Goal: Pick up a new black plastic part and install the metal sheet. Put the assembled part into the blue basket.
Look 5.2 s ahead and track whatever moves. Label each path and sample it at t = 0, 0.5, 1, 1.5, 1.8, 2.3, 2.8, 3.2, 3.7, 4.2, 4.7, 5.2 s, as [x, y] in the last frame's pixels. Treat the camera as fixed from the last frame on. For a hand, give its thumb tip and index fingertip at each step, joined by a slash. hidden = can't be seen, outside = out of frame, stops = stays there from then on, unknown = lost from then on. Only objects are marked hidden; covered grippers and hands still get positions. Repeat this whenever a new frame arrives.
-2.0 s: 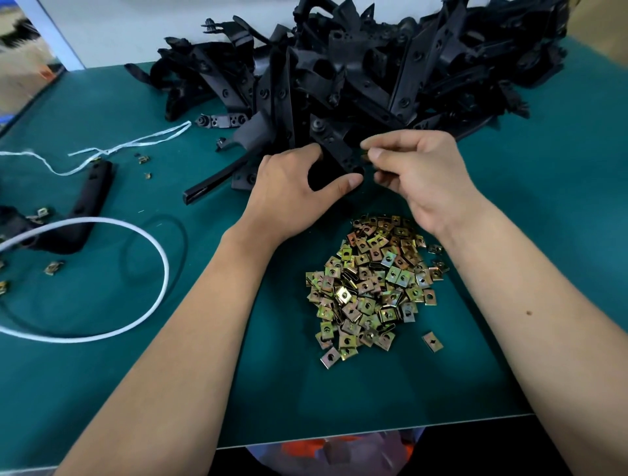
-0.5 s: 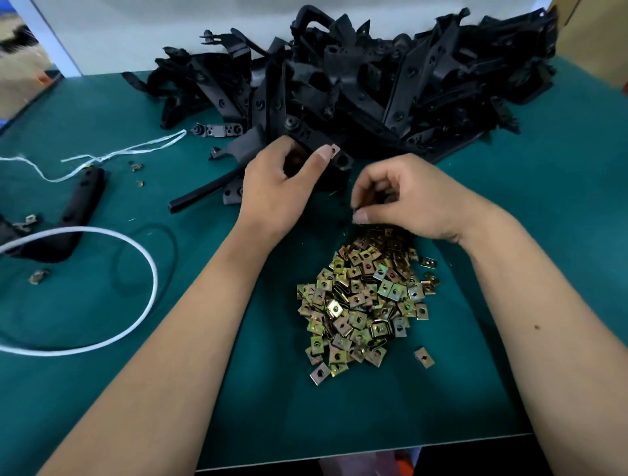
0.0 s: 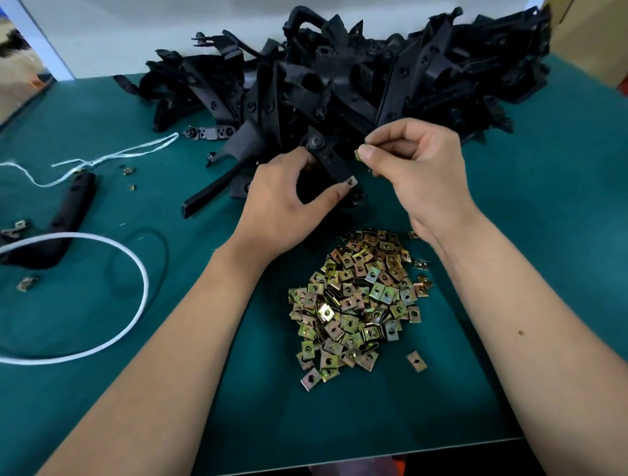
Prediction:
black plastic bracket: [326, 157] [335, 162] [331, 165] [333, 162] [335, 160] [342, 164] [340, 167] [335, 154] outside outside outside hidden
brass metal clip: [351, 182] [363, 189] [362, 194] [362, 190] [365, 185] [369, 186] [366, 175] [365, 166] hidden hidden hidden hidden
brass metal clip: [358, 155] [351, 158] [345, 164] [344, 161] [345, 156] [351, 158] [345, 159] [339, 148] outside hidden hidden hidden
left hand: [344, 180]/[325, 174] [353, 190]/[332, 184] [356, 199]/[316, 111] [355, 192]/[315, 104] [357, 187]/[317, 102] [360, 188]/[329, 111] [363, 187]/[323, 108] [361, 169]/[334, 116] outside outside outside outside
right hand: [360, 152]/[367, 143] [354, 151]/[356, 148] [347, 153]/[349, 152] [347, 150]/[347, 151] [352, 148]/[347, 145] [349, 138]/[350, 161] [362, 125]/[364, 179] [376, 161]/[365, 161] outside outside outside [624, 212]/[605, 205]

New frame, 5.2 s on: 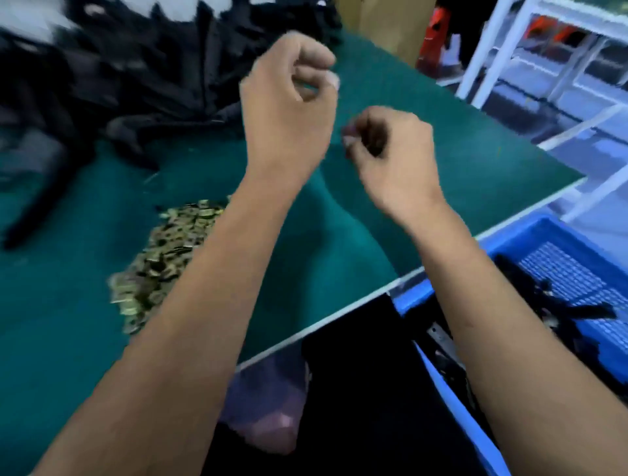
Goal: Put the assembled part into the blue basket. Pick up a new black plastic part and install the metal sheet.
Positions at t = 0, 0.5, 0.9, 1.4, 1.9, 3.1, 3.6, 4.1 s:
black plastic bracket: [41, 157] [52, 152] [4, 146] [120, 150] [130, 153] [132, 154] [128, 153] [133, 150]
brass metal clip: hidden hidden [174, 194] [154, 148] [163, 148] [151, 155] [152, 156] [147, 154]
left hand: [321, 81]/[325, 72] [76, 155]/[16, 146] outside [129, 162]/[74, 122] [142, 171]/[91, 126] [144, 171]/[92, 128] [149, 168]/[84, 124] [154, 157]/[80, 120]
right hand: [353, 140]/[343, 138] [147, 232]/[163, 211] [168, 186]/[176, 181] [159, 154]/[150, 143] [156, 136]/[158, 143] [154, 154]/[150, 151] [152, 153]/[148, 152] [147, 140]/[144, 149]

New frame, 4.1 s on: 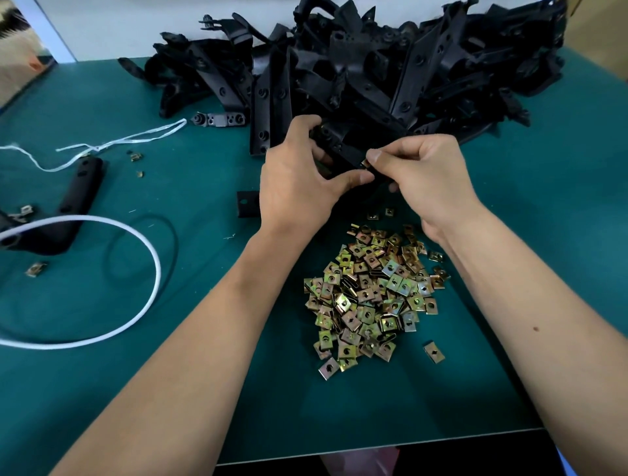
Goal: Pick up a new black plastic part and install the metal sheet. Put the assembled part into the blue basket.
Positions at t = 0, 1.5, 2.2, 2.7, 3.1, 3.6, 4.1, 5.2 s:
black plastic bracket: [343, 153] [355, 171] [363, 173] [369, 175] [368, 179] [355, 171] [344, 152] outside
brass metal clip: [365, 163] [376, 185] [385, 191] [392, 197] [393, 195] [380, 177] [368, 160] outside
brass metal clip: hidden [375, 152] [375, 161] [382, 166] [374, 168] [361, 162] [341, 141] hidden
left hand: [372, 167]/[314, 117] [373, 197]/[343, 138] [385, 202]/[354, 134] [390, 208]/[354, 130] [394, 208]/[356, 130] [392, 190]/[340, 130] [365, 159]/[307, 106] outside
right hand: [369, 149]/[366, 158] [380, 145]/[376, 155] [374, 151]/[375, 173] [374, 155]/[384, 176] [369, 156]/[375, 176] [368, 144]/[400, 189] [362, 178]/[366, 168] outside

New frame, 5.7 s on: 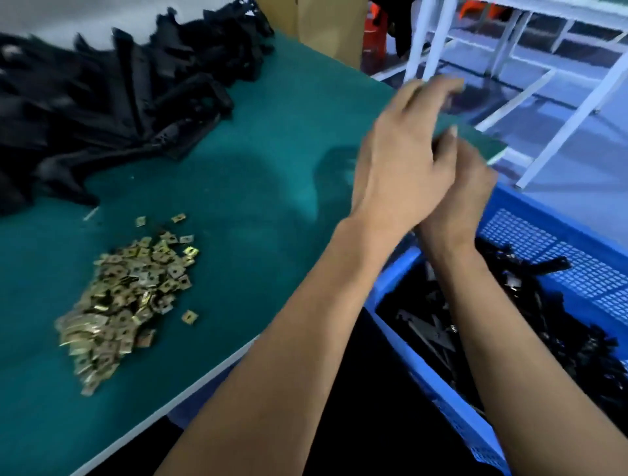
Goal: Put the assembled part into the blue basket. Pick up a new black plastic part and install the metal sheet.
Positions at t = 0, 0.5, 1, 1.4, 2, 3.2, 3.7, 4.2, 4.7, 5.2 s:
black plastic bracket: hidden outside outside outside outside outside [44, 202] [20, 206] [17, 195] [2, 187]
brass metal clip: hidden hidden hidden [100, 255] [66, 207] hidden hidden hidden [87, 189] [93, 193]
left hand: [438, 135]/[454, 91] outside [27, 189]/outside outside [31, 198]/outside outside [62, 179]/[70, 170] [7, 172]/[24, 221] [37, 179]/[41, 183] [20, 178]/[39, 192]
right hand: [430, 151]/[425, 168] [93, 250]/[130, 221] [71, 278]/[92, 248] [88, 257]/[94, 250] [56, 199]/[63, 211] [59, 119]/[69, 173] [73, 167]/[76, 184] [111, 188]/[96, 182] [87, 187]/[95, 187] [98, 193]/[84, 176]

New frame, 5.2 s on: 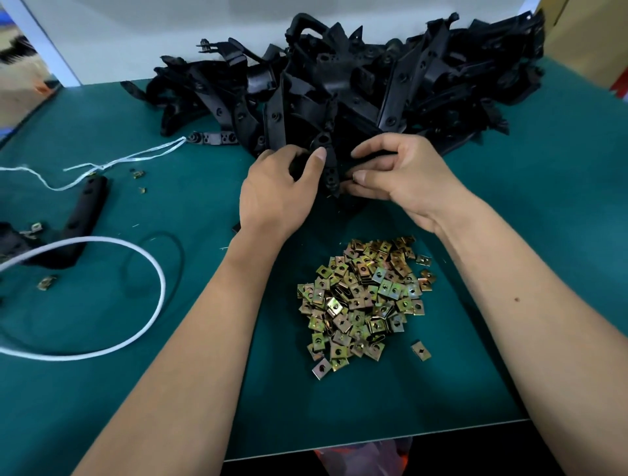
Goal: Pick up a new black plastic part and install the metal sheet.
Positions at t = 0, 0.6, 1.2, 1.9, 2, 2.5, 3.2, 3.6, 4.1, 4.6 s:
black plastic bracket: [316, 155] [317, 150] [320, 145] [293, 125] [295, 125] [320, 143] [327, 149] [329, 148] [334, 152] [335, 152]
brass metal clip: [353, 178] [361, 164] [347, 162] [310, 230] [311, 226] [351, 154] [348, 164] [347, 162] [351, 170] [351, 169]
left hand: [316, 148]/[310, 161] [319, 150]/[318, 148] [317, 155]/[322, 134] [304, 138]/[308, 128] [306, 139]/[309, 129] [332, 166]/[313, 125] [341, 175]/[309, 129] [343, 176]/[311, 127] [348, 182]/[317, 127] [346, 183]/[314, 126]
right hand: [358, 180]/[354, 161] [354, 148]/[361, 171] [356, 168]/[352, 161] [305, 233]/[304, 223] [308, 228]/[310, 218] [350, 146]/[354, 155] [349, 160]/[347, 168] [350, 165]/[349, 165] [350, 170]/[348, 172] [353, 169]/[351, 170]

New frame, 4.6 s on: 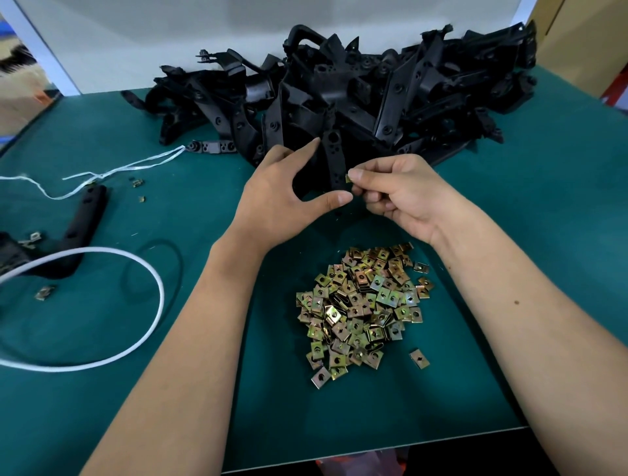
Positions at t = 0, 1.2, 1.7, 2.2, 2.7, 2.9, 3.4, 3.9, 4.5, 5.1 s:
black plastic bracket: [333, 161] [334, 159] [333, 159] [312, 153] [314, 154] [315, 154] [316, 156] [323, 162] [322, 161] [339, 169]
brass metal clip: [348, 178] [348, 178] [338, 180] [320, 170] [322, 173] [322, 173] [324, 175] [329, 181] [327, 179] [344, 189]
brass metal clip: hidden hidden hidden [351, 261] [352, 205] [361, 204] [366, 213] [359, 200] [360, 207] [361, 161]
left hand: [344, 192]/[312, 136] [349, 196]/[313, 135] [352, 197]/[312, 130] [332, 181]/[288, 132] [333, 183]/[293, 130] [333, 185]/[293, 132] [333, 186]/[295, 134] [336, 193]/[304, 140] [335, 191]/[303, 140] [349, 205]/[329, 138]
right hand: [351, 178]/[349, 179] [352, 180]/[352, 186] [344, 181]/[344, 189] [349, 262]/[349, 248] [351, 207]/[341, 203] [358, 190]/[352, 206] [360, 222]/[366, 213] [356, 196]/[341, 191] [361, 203]/[361, 200] [365, 150]/[365, 168]

